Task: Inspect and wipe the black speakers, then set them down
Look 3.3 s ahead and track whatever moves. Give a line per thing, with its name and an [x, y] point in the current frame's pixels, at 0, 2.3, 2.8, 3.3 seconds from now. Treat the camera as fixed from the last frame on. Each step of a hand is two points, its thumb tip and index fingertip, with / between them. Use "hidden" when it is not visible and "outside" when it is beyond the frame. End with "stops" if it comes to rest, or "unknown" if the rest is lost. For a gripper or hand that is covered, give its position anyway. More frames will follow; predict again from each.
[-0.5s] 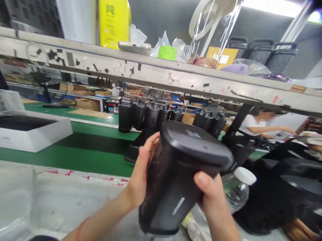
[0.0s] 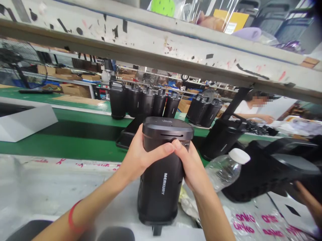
left hand: [176, 143]/[164, 126] [153, 128]/[161, 144] [205, 186]/[198, 236] [125, 136]/[113, 151]

